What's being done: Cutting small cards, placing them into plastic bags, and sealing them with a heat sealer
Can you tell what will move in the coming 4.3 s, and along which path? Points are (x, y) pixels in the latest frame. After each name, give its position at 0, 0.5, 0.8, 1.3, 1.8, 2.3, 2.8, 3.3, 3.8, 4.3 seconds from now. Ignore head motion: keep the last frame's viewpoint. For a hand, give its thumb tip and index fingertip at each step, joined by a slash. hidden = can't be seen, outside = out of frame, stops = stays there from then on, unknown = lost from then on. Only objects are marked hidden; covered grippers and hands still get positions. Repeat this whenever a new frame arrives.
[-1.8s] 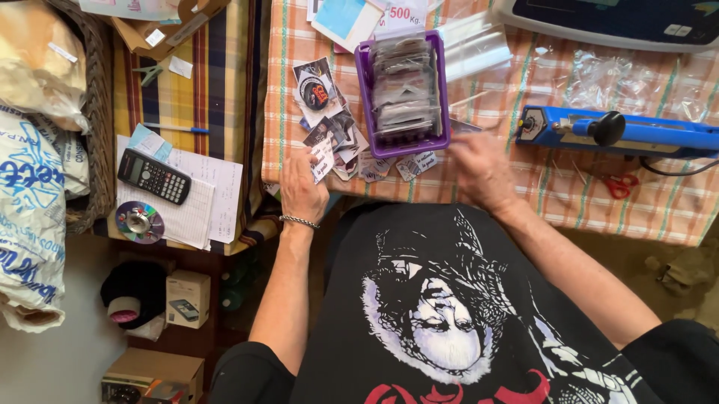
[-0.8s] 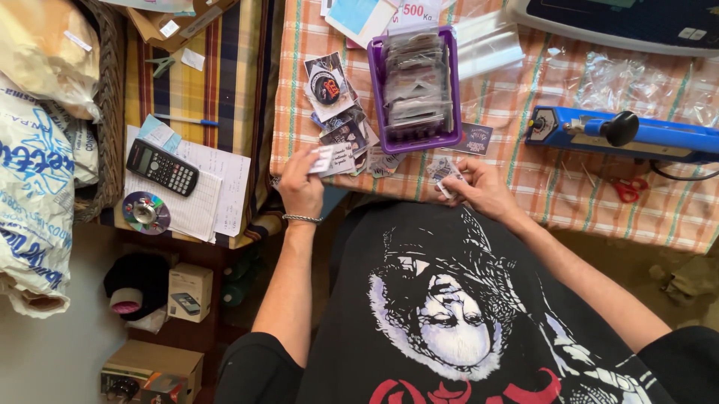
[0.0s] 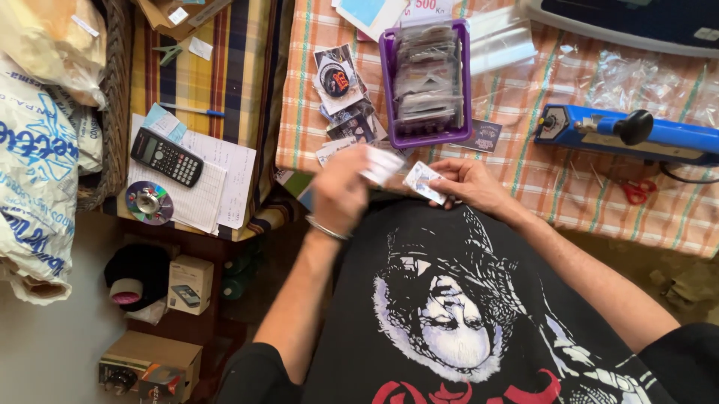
white text sticker bunch: (427, 183) (425, 186) (469, 175) (491, 189) (496, 181) (496, 179) (543, 187) stops
white sticker with black text: (381, 166) (419, 177) hidden hidden hidden hidden hidden hidden hidden hidden
white sticker with black text: (337, 151) (337, 151) (340, 153) (321, 146) (314, 143) (331, 151) (349, 150) (349, 153) (338, 147) (351, 131)
left hand: (359, 165)/(370, 162) (406, 179)/(410, 185) (343, 169)/(323, 141) (319, 151)/(309, 143) (292, 149)/(291, 133) (322, 161)/(321, 140) (332, 161)/(336, 163) (342, 165)/(342, 136) (340, 153)/(332, 143) (352, 141)/(339, 126)
right hand: (431, 185)/(425, 173) (435, 190)/(436, 196) (475, 173)/(478, 178) (497, 193)/(502, 187) (506, 191)/(514, 164) (493, 188)/(504, 171) (553, 189)/(561, 178) (456, 187)/(449, 172) (428, 187)/(405, 174) (408, 174)/(411, 169)

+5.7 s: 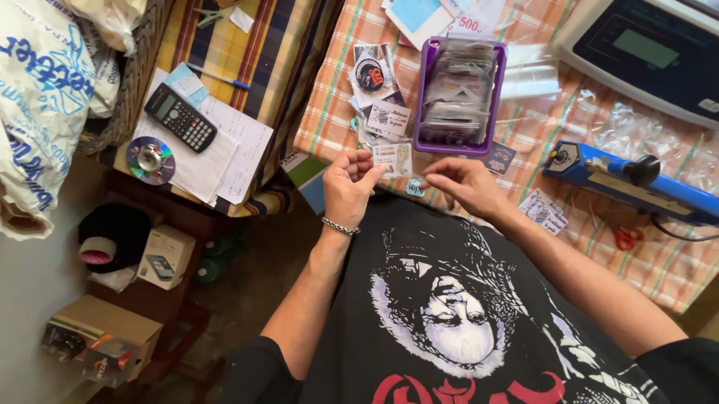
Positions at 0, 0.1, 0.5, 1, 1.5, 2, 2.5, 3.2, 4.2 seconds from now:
white sticker with brown print: (393, 159) (395, 161) (408, 162) (413, 157) (382, 169) (398, 154) stops
small holographic sticker: hidden hidden hidden hidden (455, 168) (448, 179) (443, 176) (507, 193) (504, 197)
small holographic sticker: (416, 187) (416, 187) (416, 187) (416, 187) (416, 187) (416, 187) (417, 187) (439, 177) (433, 188)
left hand: (383, 167)/(371, 155) (384, 167)/(372, 155) (389, 169)/(380, 156) (391, 168)/(384, 154) (368, 174)/(365, 166) (392, 168)/(384, 161) (412, 195)/(410, 181) (440, 191)/(432, 177) (439, 190)/(439, 187)
right hand: (427, 181)/(423, 176) (425, 175)/(419, 172) (422, 170)/(419, 176) (430, 165)/(426, 170) (472, 174)/(467, 176) (442, 192)/(443, 168) (444, 186)/(451, 170) (501, 206)/(507, 207) (519, 229)/(516, 229)

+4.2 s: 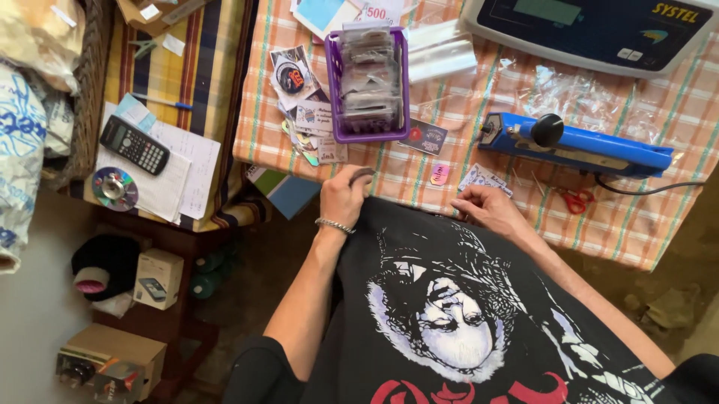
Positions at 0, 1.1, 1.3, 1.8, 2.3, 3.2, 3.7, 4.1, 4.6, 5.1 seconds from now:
round black and red sticker: (290, 79) (290, 79) (290, 79) (290, 79) (290, 79) (290, 79) (287, 74) (256, 87) (251, 102) (282, 75)
left hand: (368, 175)/(369, 173) (353, 120)/(359, 120) (351, 118)/(356, 119) (299, 104)/(293, 100) (338, 92)/(340, 94) (319, 150)/(313, 150) (300, 84)/(270, 72) (264, 84)/(260, 88) (258, 105)/(250, 90) (282, 75)/(279, 78)
right hand: (457, 204)/(456, 204) (383, 133)/(379, 108) (385, 126)/(381, 107) (378, 111)/(368, 82) (379, 135)/(373, 127) stops

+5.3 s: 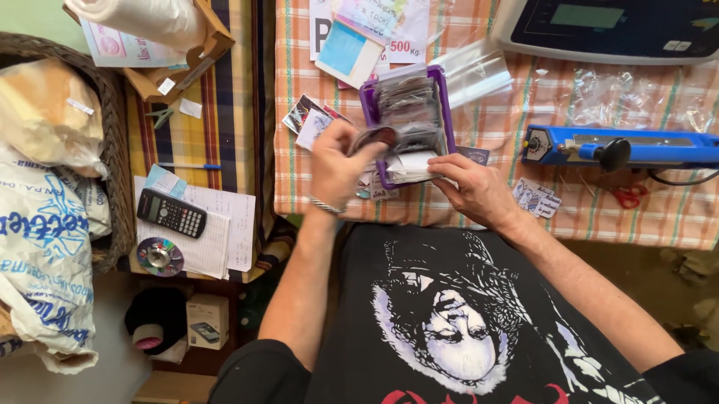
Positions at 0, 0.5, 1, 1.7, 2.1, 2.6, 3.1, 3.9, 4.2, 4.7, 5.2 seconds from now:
round black and red sticker: (374, 140) (385, 133) (419, 159) hidden hidden hidden hidden hidden hidden hidden hidden
dark rectangular card: (473, 156) (473, 156) (473, 156) (473, 156) (473, 156) (473, 156) (475, 161) (486, 164) (434, 140) (417, 135) (407, 140)
left hand: (384, 145)/(365, 142) (390, 126)/(384, 134) (430, 159)/(423, 155) (412, 176)/(414, 178) (348, 149)/(345, 149) (361, 144)/(357, 150) (419, 182)/(412, 172) (412, 161)/(398, 161) (412, 182)/(406, 169) stops
right hand: (435, 179)/(428, 173) (435, 180)/(429, 174) (432, 178)/(426, 168) (419, 180)/(433, 165) (417, 185)/(420, 164) (429, 188)/(422, 161) (475, 177)/(489, 150) (496, 174)/(496, 172) (457, 140)/(450, 134) (438, 132)/(431, 129) (434, 145)/(437, 152)

